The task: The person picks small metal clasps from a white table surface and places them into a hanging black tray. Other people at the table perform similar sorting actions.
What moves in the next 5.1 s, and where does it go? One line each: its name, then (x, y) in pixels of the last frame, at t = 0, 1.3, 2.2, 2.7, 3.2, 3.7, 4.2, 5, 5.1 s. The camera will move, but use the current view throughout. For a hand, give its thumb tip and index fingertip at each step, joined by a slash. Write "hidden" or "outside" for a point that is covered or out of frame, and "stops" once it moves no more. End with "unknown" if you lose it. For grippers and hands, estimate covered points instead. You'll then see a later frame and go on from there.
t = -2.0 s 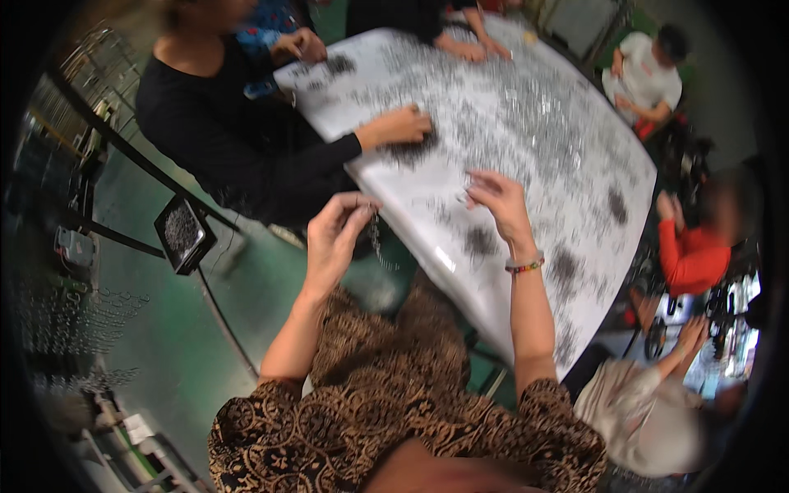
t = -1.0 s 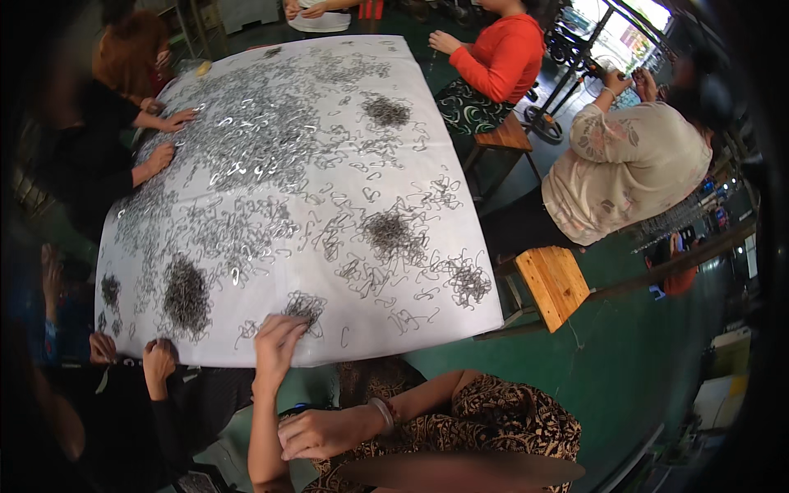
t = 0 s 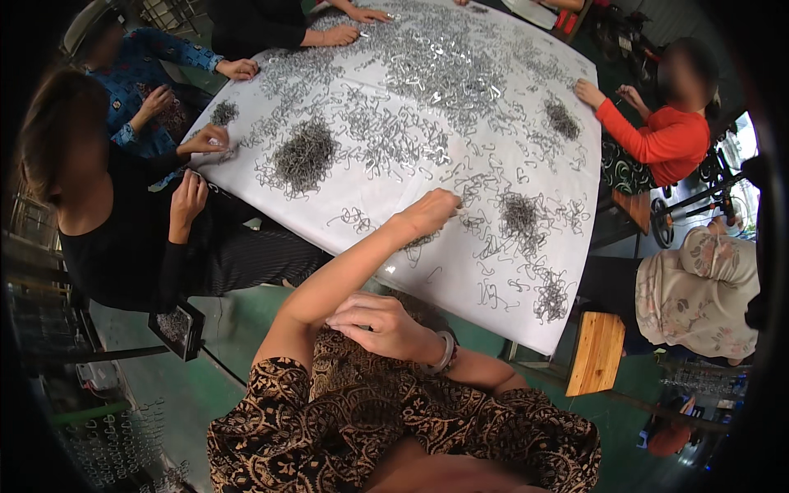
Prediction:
chain of linked metal hooks and clasps: hidden (298, 279) (142, 478) (120, 484) (99, 455) hidden hidden hidden hidden
left hand: (442, 209)/(449, 209) (284, 288)/(282, 279) unknown
right hand: (338, 327)/(333, 320) (316, 267)/(303, 263) (344, 244)/(341, 239) (343, 245)/(338, 241) (344, 241)/(339, 235) (339, 246)/(334, 242) (352, 377)/(348, 368) (442, 201)/(440, 191) (438, 198)/(437, 189)

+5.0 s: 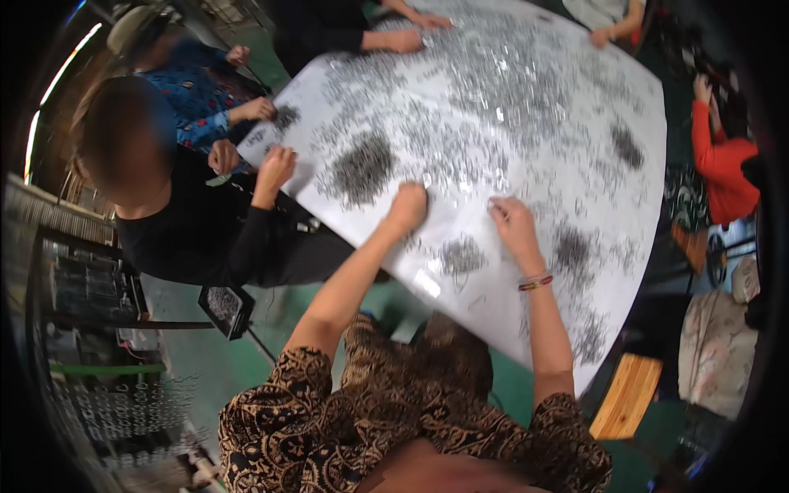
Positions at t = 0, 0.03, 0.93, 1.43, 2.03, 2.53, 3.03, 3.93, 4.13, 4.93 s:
chain of linked metal hooks and clasps: hidden hidden (430, 254) (393, 254) (399, 233) (434, 235) (481, 223) (435, 249) (423, 252) (381, 241)
left hand: (418, 200)/(419, 197) (417, 201)/(419, 197) (418, 250)/(421, 244) (384, 256)/(389, 252) (399, 240)/(398, 232) (423, 244)/(423, 232) (416, 165)/(417, 162) (420, 251)/(420, 243) (416, 261)/(415, 252) (378, 247)/(376, 239)
right hand: (493, 220)/(492, 209) (489, 216)/(490, 206) (436, 262)/(443, 244) (466, 204)/(469, 199) (427, 224)/(420, 218) (445, 229)/(440, 219) (489, 223)/(485, 213) (445, 249)/(444, 238) (431, 255)/(428, 245) (436, 213)/(434, 204)

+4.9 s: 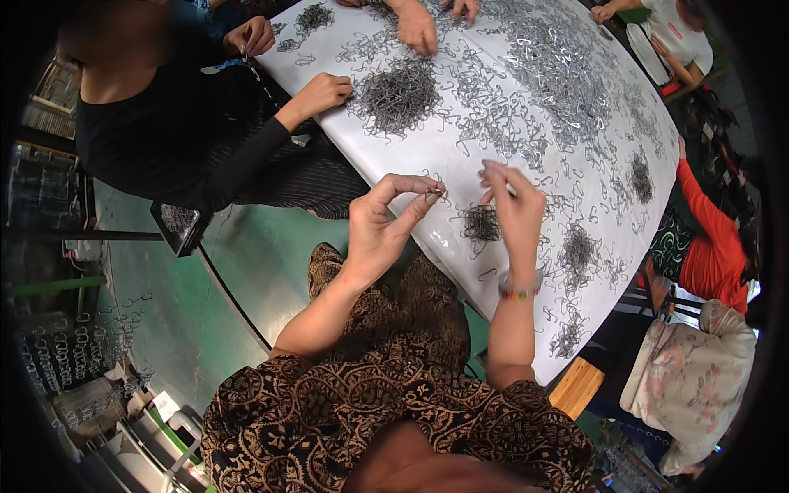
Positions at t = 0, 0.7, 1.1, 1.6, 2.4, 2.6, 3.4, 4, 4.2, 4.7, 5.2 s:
chain of linked metal hooks and clasps: (436, 194) (419, 206) (437, 225) (503, 249) (455, 265) (442, 270) (437, 257) (395, 240) (380, 235) (377, 238) (374, 248)
left hand: (431, 199)/(430, 189) (409, 213)/(408, 204) (423, 232)/(425, 211) (473, 129)/(464, 126) (411, 137)/(405, 134) (395, 136)/(389, 133) (428, 262)/(428, 252) (390, 231)/(394, 223) (371, 227)/(373, 222) (372, 233)/(374, 226) (372, 239)/(373, 231)
right hand: (483, 178)/(482, 168) (438, 207)/(426, 198) (453, 220)/(449, 209) (516, 244)/(519, 234) (473, 263)/(475, 253) (459, 265)/(458, 257) (444, 257)/(446, 248) (481, 160)/(477, 147) (482, 136)/(474, 120) (499, 144)/(503, 121) (484, 148)/(486, 133)

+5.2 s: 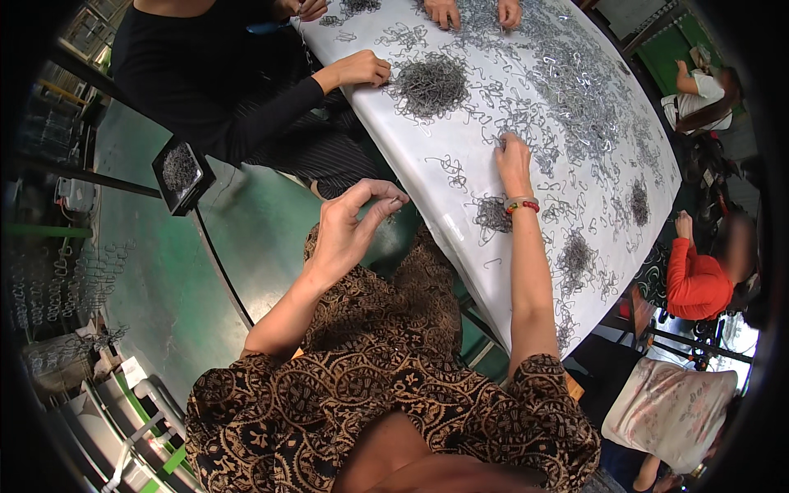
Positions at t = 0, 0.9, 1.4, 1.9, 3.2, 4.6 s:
chain of linked metal hooks and clasps: (396, 212) (429, 218) (403, 255) (404, 254) (413, 260) (427, 220)
left hand: (395, 202)/(397, 194) (418, 227)/(418, 215) (454, 143)/(464, 136) (473, 135)/(474, 132) (416, 132)/(420, 126) (418, 218)/(419, 211)
right hand: (499, 149)/(503, 136) (435, 216)/(446, 193) (410, 254)/(416, 240) (409, 258)/(414, 246) (423, 260)/(427, 253) (428, 219)/(441, 206)

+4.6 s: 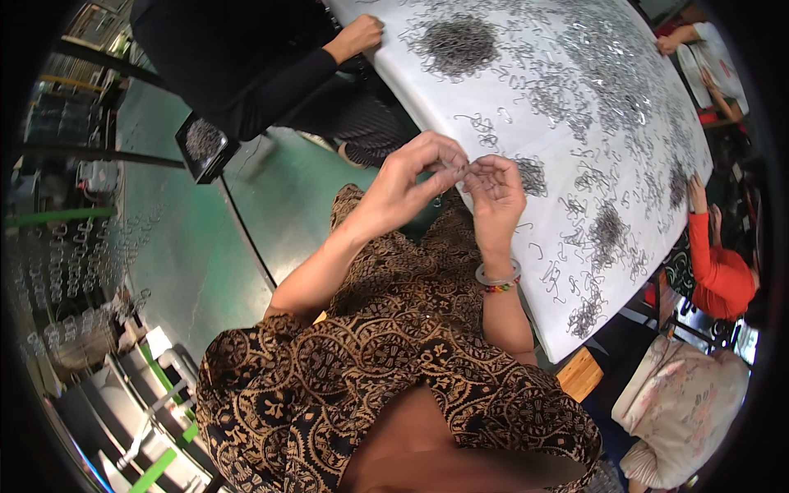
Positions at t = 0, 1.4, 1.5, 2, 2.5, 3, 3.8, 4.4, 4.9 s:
chain of linked metal hooks and clasps: (465, 174) (458, 163) (462, 169) (444, 187) (436, 195) (450, 179) (453, 173) (459, 171) (450, 173)
left hand: (457, 170)/(457, 163) (455, 168)/(456, 160) (453, 173)/(453, 162) (432, 128)/(436, 120) (506, 101)/(502, 98) (459, 147)/(457, 142) (450, 171)/(451, 164) (457, 170)/(457, 163) (448, 170)/(447, 162)
right hand: (465, 174)/(478, 161) (471, 168)/(458, 149) (472, 168)/(460, 143) (446, 200)/(451, 192) (442, 207)/(442, 195) (459, 182)/(461, 174) (548, 118)/(547, 114) (540, 118)/(534, 111) (529, 128)/(525, 116)

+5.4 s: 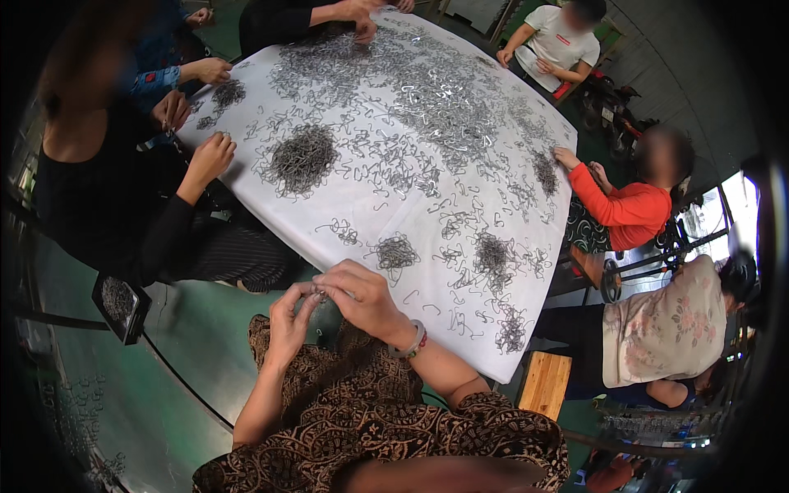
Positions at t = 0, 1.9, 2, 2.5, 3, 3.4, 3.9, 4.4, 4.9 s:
chain of linked metal hooks and clasps: (319, 298) (298, 314) (288, 308) (286, 284) (226, 318) (193, 344) (195, 357) (228, 339) (253, 330)
left hand: (318, 296)/(316, 289) (295, 222)/(293, 216) (280, 276)/(279, 266) (278, 294)/(272, 286) (223, 315)/(215, 303) (174, 346)/(167, 338) (182, 368)/(175, 366) (210, 343)/(206, 340) (231, 334)/(228, 332)
right hand: (326, 287)/(320, 280) (311, 291)/(307, 284) (300, 284)/(295, 278) (287, 280)/(281, 274) (290, 218)/(279, 198) (281, 277)/(268, 267) (286, 283)/(278, 280) (366, 217)/(363, 212) (396, 191)/(395, 191)

